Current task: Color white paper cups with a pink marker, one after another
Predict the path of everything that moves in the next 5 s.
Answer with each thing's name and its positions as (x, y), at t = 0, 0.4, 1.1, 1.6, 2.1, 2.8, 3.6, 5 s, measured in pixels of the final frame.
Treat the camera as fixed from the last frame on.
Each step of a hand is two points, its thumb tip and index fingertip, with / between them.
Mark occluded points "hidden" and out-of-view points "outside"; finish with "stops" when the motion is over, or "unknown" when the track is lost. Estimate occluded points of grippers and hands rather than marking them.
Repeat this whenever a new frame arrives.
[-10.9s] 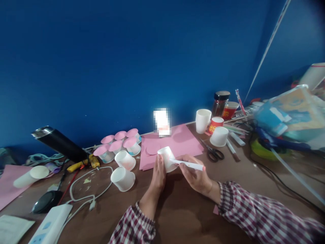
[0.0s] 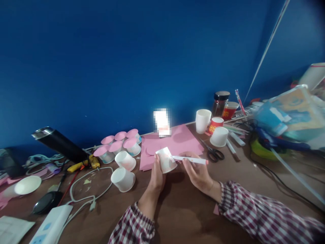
right hand: (183, 157)/(179, 157) (182, 160)/(177, 160) (181, 161)/(176, 159) (182, 159)/(177, 158) (181, 160)/(176, 159) (180, 164)/(175, 163) (180, 163)/(176, 162) (187, 157)/(180, 152)

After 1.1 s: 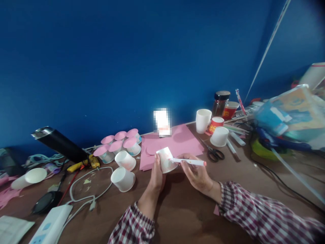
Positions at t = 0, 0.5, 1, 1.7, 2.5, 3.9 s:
right hand: (181, 160)/(176, 159) (182, 159)/(177, 158) (181, 160)/(176, 159) (180, 164)/(175, 163) (180, 163)/(176, 162) (187, 157)/(180, 152)

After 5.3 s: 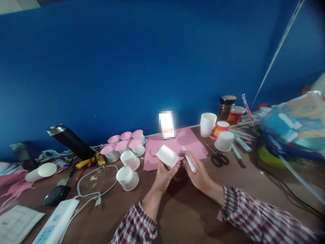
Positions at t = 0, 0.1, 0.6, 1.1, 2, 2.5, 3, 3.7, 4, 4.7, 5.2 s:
white paper cup with pink coloring: (168, 156) (168, 156) (166, 156) (160, 156) (178, 161) (174, 170) (96, 161) (112, 165) stops
white paper cup with pink coloring: (127, 178) (127, 178) (127, 178) (127, 178) (127, 178) (127, 178) (127, 178) (128, 178) (127, 175) (156, 167) (161, 163)
pink marker with white barrel: (189, 161) (189, 161) (189, 162) (190, 162) (191, 158) (190, 161) (190, 162) (189, 163) (188, 163) (186, 173) (182, 175)
left hand: (179, 163)/(168, 153) (179, 164)/(168, 153) (175, 160)/(165, 152) (167, 158)/(169, 157) (184, 166)/(183, 160) (176, 172)/(179, 164) (104, 161)/(91, 159) (123, 173)/(111, 168) (125, 174)/(122, 168) (148, 166)/(156, 157) (153, 156)/(167, 155)
right hand: (184, 160)/(180, 154) (184, 159)/(180, 154) (184, 160)/(179, 155) (184, 160)/(180, 154) (185, 158)/(184, 150) (181, 166)/(181, 154) (183, 165)/(180, 155) (181, 167)/(179, 157) (182, 167)/(179, 156) (179, 181)/(174, 168) (177, 185)/(171, 172)

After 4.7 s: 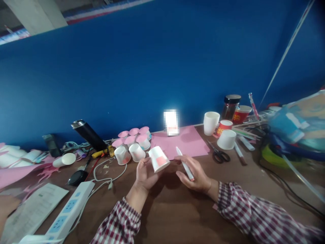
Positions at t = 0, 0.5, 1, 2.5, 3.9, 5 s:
white paper cup with pink coloring: (159, 159) (163, 156) (165, 156) (166, 158) (169, 161) (170, 162)
pink marker with white barrel: (185, 165) (182, 167) (183, 164) (193, 156) (191, 164) (189, 165)
left hand: (152, 158)/(160, 150) (156, 149)/(169, 150) (157, 149)/(171, 150) (163, 155)/(168, 153) (163, 151)/(172, 156) (162, 152)/(171, 157)
right hand: (179, 172)/(175, 160) (177, 176)/(171, 163) (178, 169)/(173, 160) (187, 155)/(183, 153) (183, 163)/(180, 162) (182, 164)/(179, 164)

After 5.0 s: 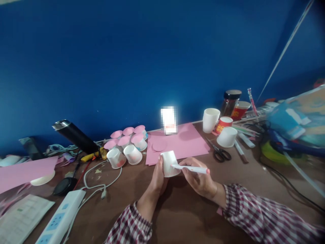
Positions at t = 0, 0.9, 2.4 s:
pink marker with white barrel: (191, 168) (195, 162) (196, 161)
right hand: (183, 167)/(180, 167) (187, 161)/(184, 162) (188, 160)/(184, 160)

